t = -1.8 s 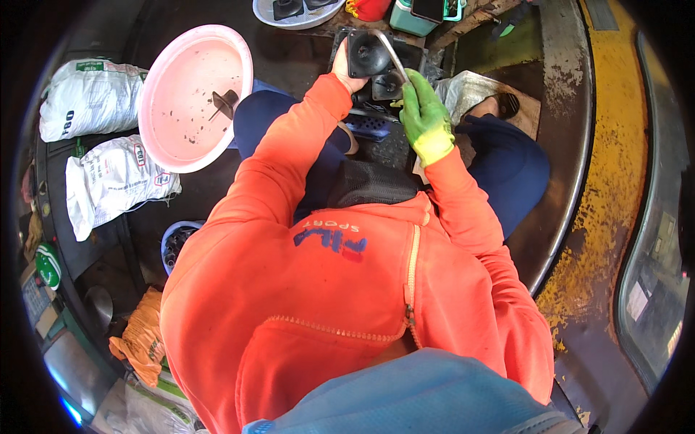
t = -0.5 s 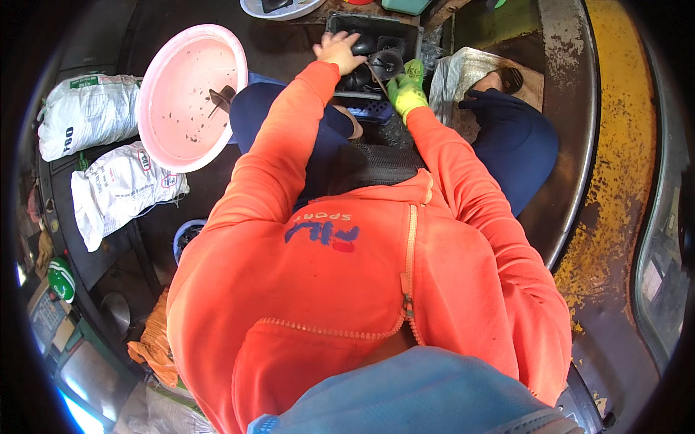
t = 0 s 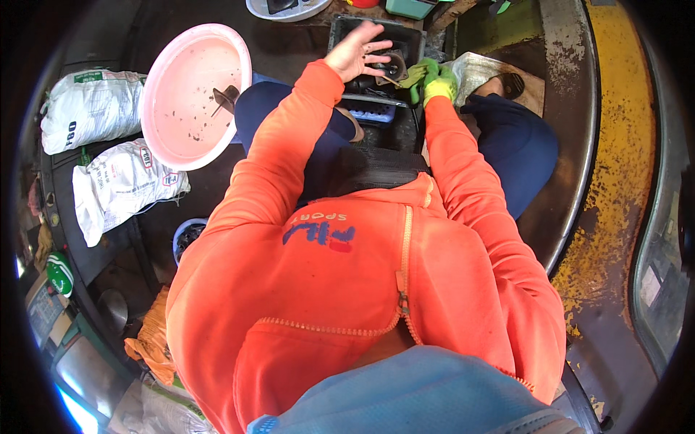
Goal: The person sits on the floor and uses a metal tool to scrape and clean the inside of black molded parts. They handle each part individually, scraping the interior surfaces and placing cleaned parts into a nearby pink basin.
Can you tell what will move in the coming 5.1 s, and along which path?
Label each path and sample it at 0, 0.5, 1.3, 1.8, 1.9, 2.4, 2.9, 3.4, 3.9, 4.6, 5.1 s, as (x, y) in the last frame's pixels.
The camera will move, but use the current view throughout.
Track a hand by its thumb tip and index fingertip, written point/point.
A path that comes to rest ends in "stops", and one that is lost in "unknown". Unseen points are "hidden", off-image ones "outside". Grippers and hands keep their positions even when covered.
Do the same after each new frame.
green work glove: (414, 78) (371, 57) (451, 52) (437, 50) (429, 51) (427, 44) (433, 49) (437, 65) (423, 65) (409, 28) (449, 76)
left hand: (370, 27)/(381, 31) (360, 21)/(427, 36) (415, 44)/(428, 16) (432, 33)/(429, 30) (428, 33)/(423, 32) (421, 30)/(413, 23) (369, 54)/(351, 13) (299, 80)/(278, 80) (424, 50)/(432, 46) (400, 27)/(407, 26) (438, 60)/(456, 74)
right hand: (428, 62)/(430, 68) (392, 64)/(396, 40) (484, 42)/(465, 44) (504, 28)/(497, 29) (495, 32)/(488, 34) (428, 37)/(423, 40) (445, 38)/(445, 44) (447, 49)/(450, 57) (432, 46)/(431, 50) (399, 46)/(393, 47) (391, 68)/(392, 66)

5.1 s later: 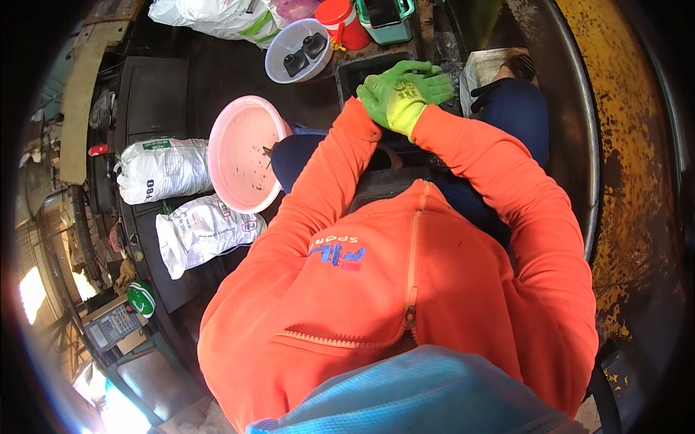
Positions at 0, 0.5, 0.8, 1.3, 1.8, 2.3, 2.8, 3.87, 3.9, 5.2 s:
bent metal scraping tool: (398, 106) (398, 106) (398, 106) (398, 106) (398, 106) (398, 106) (398, 106) (398, 106) (398, 106) (398, 74)
black molded horn part: (365, 86) (365, 86) (365, 86) (365, 86) (365, 86) (365, 86) (365, 86) (365, 86) (365, 86) (385, 80)
green work glove: (418, 82) (411, 66) (366, 54) (331, 22) (310, 35) (290, 63) (334, 58) hidden hidden hidden
left hand: (404, 73)/(427, 78) (405, 49)/(431, 41) (369, 28)/(374, 19) (351, 4)/outside outside (202, 60)/outside (371, 44)/(358, 38) (333, 84)/(328, 70) (328, 85)/(323, 72) (383, 76)/(370, 72)
right hand: (361, 98)/(369, 95) (353, 120)/(365, 114) (354, 112)/(367, 108) (359, 64)/(355, 59) (362, 67)/(363, 53) (356, 102)/(354, 92) (353, 80)/(348, 70) (391, 52)/(392, 51) (394, 64)/(398, 62) (413, 111)/(407, 109)

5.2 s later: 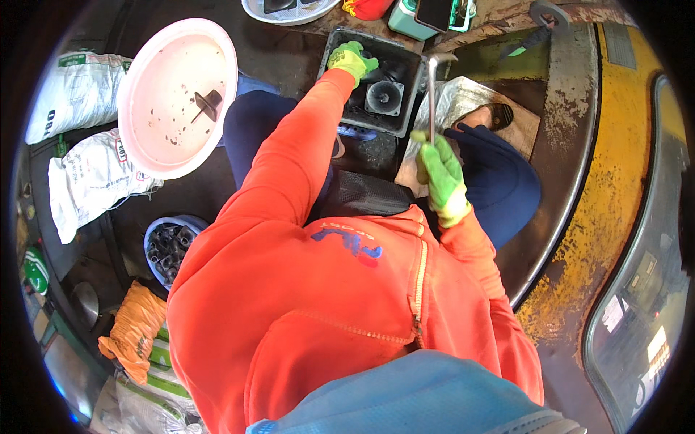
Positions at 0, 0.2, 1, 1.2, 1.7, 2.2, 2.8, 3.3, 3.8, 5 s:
bent metal scraping tool: (432, 100) (437, 79) (392, 105) (453, 93) (437, 102) (386, 106) (396, 112) (430, 102) (455, 112) (398, 115)
black molded horn part: (369, 63) (375, 47) (374, 78) (365, 70) (364, 70) (372, 81) (380, 84) (370, 71) (371, 73) (378, 85)
left hand: (375, 61)/(359, 47) (380, 47)/(382, 34) (393, 86)/(396, 59) (389, 77)/(389, 53) (388, 80)/(386, 56) (392, 84)/(393, 61) (391, 78)/(398, 65) (390, 85)/(392, 65) (392, 83)/(392, 61) (392, 91)/(396, 65)
right hand: (429, 147)/(417, 136) (429, 127)/(415, 122) (415, 144)/(412, 139) (439, 153)/(426, 150) (420, 152)/(422, 138) (402, 140)/(398, 135) (414, 149)/(415, 136) (432, 157)/(434, 139) (431, 160)/(438, 141) (419, 154)/(419, 135)

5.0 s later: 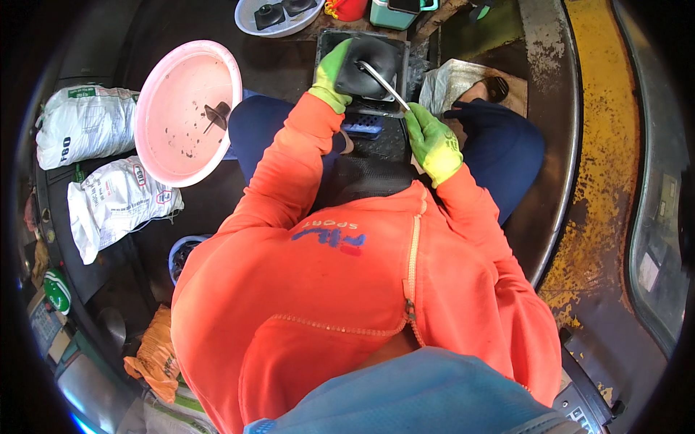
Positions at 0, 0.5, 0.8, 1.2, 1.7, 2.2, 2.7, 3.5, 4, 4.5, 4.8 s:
bent metal scraping tool: (386, 85) (390, 77) (398, 74) (451, 59) (410, 63) (389, 79) (418, 60) (387, 77) (390, 75) (436, 55) (399, 68)
black molded horn part: (365, 66) (360, 58) (358, 59) (353, 55) (353, 56) (365, 64) (357, 58) (365, 57) (356, 60) (351, 56) (356, 59)
left hand: (379, 69)/(377, 47) (376, 60)/(378, 45) (382, 65)/(381, 52) (385, 54)/(377, 43) (389, 59)/(376, 40) (386, 61)/(377, 42) (385, 64)/(379, 44) (357, 44)/(366, 35) (380, 63)/(375, 45) (377, 55)/(374, 40) (378, 62)/(376, 42)
right hand: (413, 118)/(410, 102) (412, 113)/(408, 107) (416, 114)/(412, 106) (443, 121)/(444, 99) (423, 120)/(425, 93) (416, 114)/(416, 95) (428, 115)/(429, 93) (413, 114)/(412, 94) (419, 114)/(418, 94) (430, 115)/(438, 93) (421, 116)/(424, 94)

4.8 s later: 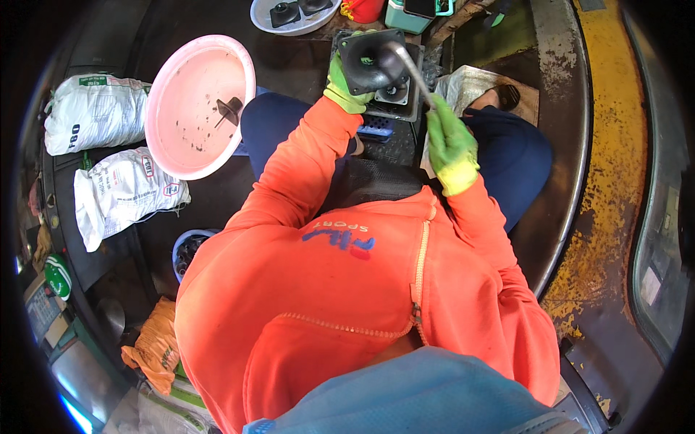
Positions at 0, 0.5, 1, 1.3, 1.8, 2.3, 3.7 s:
bent metal scraping tool: (414, 72) (456, 71) (393, 85) (395, 77) (428, 69) (445, 81) (441, 61)
black molded horn part: (372, 61) (368, 57) (379, 63) (375, 58) outside stops
black molded horn part: (393, 91) (393, 91) (393, 91) (393, 91) (393, 91) (395, 88) (383, 68)
left hand: (393, 65)/(392, 45) (394, 59)/(392, 41) (386, 50)/(398, 40) (383, 54)/(382, 33) (318, 36)/(303, 24) (387, 107)/(386, 95) (398, 84)/(390, 53)
right hand: (434, 120)/(438, 98) (433, 123)/(436, 101) (411, 123)/(406, 110) (414, 115)/(409, 103) (432, 109)/(415, 108) (443, 110)/(428, 107) (436, 99)/(430, 94)

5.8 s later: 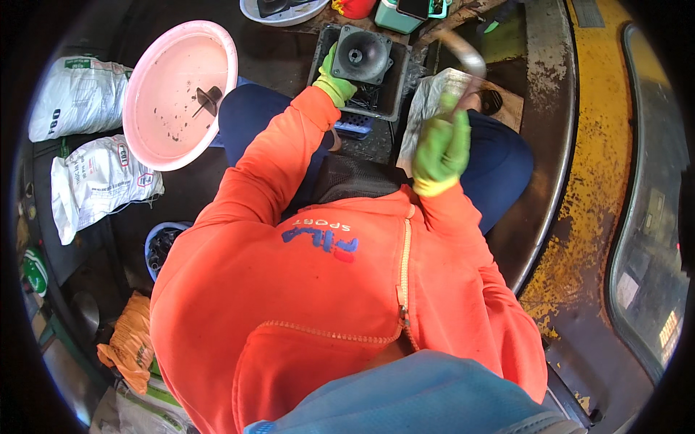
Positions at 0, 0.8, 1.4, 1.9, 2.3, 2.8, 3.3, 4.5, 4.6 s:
bent metal scraping tool: (474, 67) (386, 76) (382, 86) (403, 73) (384, 74) (424, 75) (387, 79) (405, 80) (417, 73)
black molded horn part: (361, 55) (368, 60) (373, 74) (358, 65) (360, 67) (354, 68) (372, 63) (361, 78) (359, 74)
left hand: (361, 48)/(369, 39) (370, 56)/(377, 43) (378, 66)/(382, 47) (383, 67)/(378, 48) (381, 69)/(379, 53) (376, 70)/(372, 42) (380, 58)/(382, 45) (380, 78)/(382, 51) (380, 73)/(379, 45)
right hand: (420, 117)/(427, 94) (404, 113)/(406, 96) (398, 117)/(399, 103) (408, 115)/(407, 99) (398, 116)/(394, 104) (407, 119)/(408, 99) (401, 112)/(400, 100) (410, 125)/(412, 107) (417, 126)/(417, 105)

